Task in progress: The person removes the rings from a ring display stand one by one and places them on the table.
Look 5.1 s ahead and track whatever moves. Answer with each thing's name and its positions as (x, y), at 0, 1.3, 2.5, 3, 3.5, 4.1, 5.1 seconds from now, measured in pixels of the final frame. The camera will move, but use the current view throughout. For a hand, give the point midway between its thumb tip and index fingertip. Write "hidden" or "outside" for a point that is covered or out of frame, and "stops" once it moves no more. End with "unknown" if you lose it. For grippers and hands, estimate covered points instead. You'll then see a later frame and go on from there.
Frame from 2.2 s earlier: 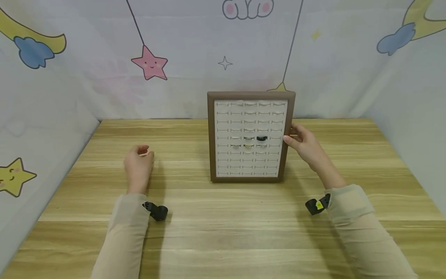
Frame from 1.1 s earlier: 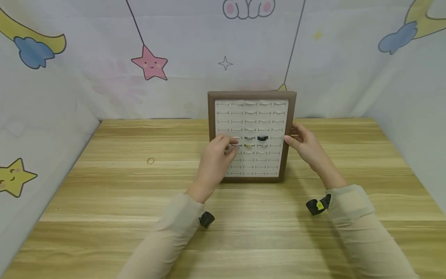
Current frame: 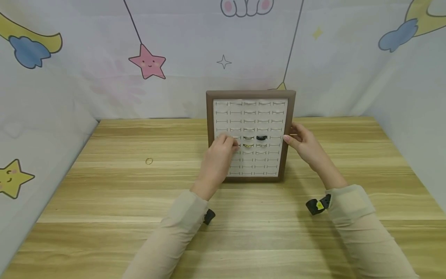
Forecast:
silver ring: (236, 146) (189, 133) (142, 162) stops
left hand: (234, 147) (185, 131) (137, 159) (137, 158) (153, 138) (215, 130) (246, 141)

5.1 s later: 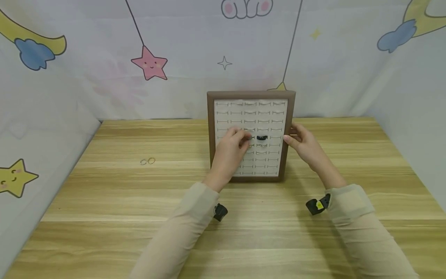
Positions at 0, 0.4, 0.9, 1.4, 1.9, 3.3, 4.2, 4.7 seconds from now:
dark silver ring: (250, 138) (250, 138) (250, 138) (224, 132) (169, 139) (135, 164) stops
left hand: (246, 140) (246, 140) (245, 140) (219, 131) (167, 136) (132, 161) (165, 133) (217, 132)

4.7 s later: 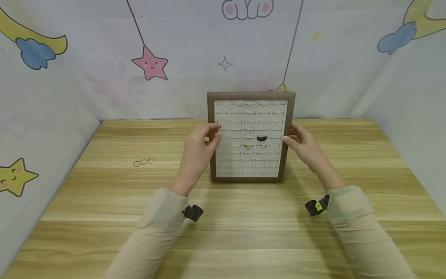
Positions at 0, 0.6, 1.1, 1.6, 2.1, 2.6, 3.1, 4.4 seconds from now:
gold ring: (249, 146) (249, 146) (250, 146) (250, 146) (249, 145) (233, 131) (194, 137) (160, 163)
left hand: (218, 133) (248, 147) (248, 148) (246, 147) (245, 145) (228, 131) (190, 134) (157, 160)

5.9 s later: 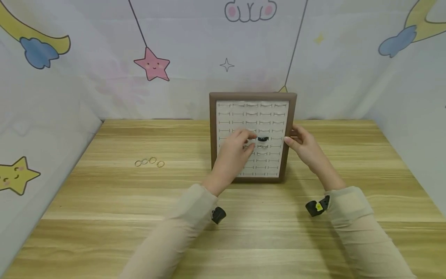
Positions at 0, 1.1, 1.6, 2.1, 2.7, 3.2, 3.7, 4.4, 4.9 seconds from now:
wide black ring: (263, 139) (263, 141) (262, 141) (262, 141) (253, 132) (204, 128) (173, 147) (172, 164) (172, 164)
left hand: (251, 141) (258, 142) (256, 143) (255, 142) (246, 133) (199, 128) (170, 145) (168, 159) (167, 160)

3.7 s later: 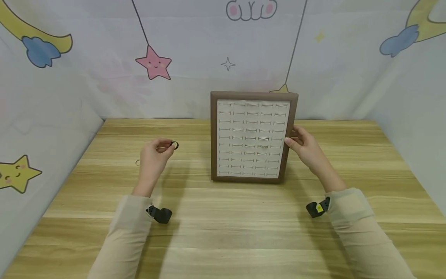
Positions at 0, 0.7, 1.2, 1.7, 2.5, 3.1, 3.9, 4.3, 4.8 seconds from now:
wide black ring: (174, 145) (173, 162) stops
thin silver ring: (263, 147) (263, 147) (263, 147) (263, 147) (263, 147) (265, 146) (266, 147) (262, 138) (222, 130)
left hand: (171, 144) (169, 158) (167, 159) (181, 138) (258, 145) (263, 148) (262, 148) (256, 139) (217, 131)

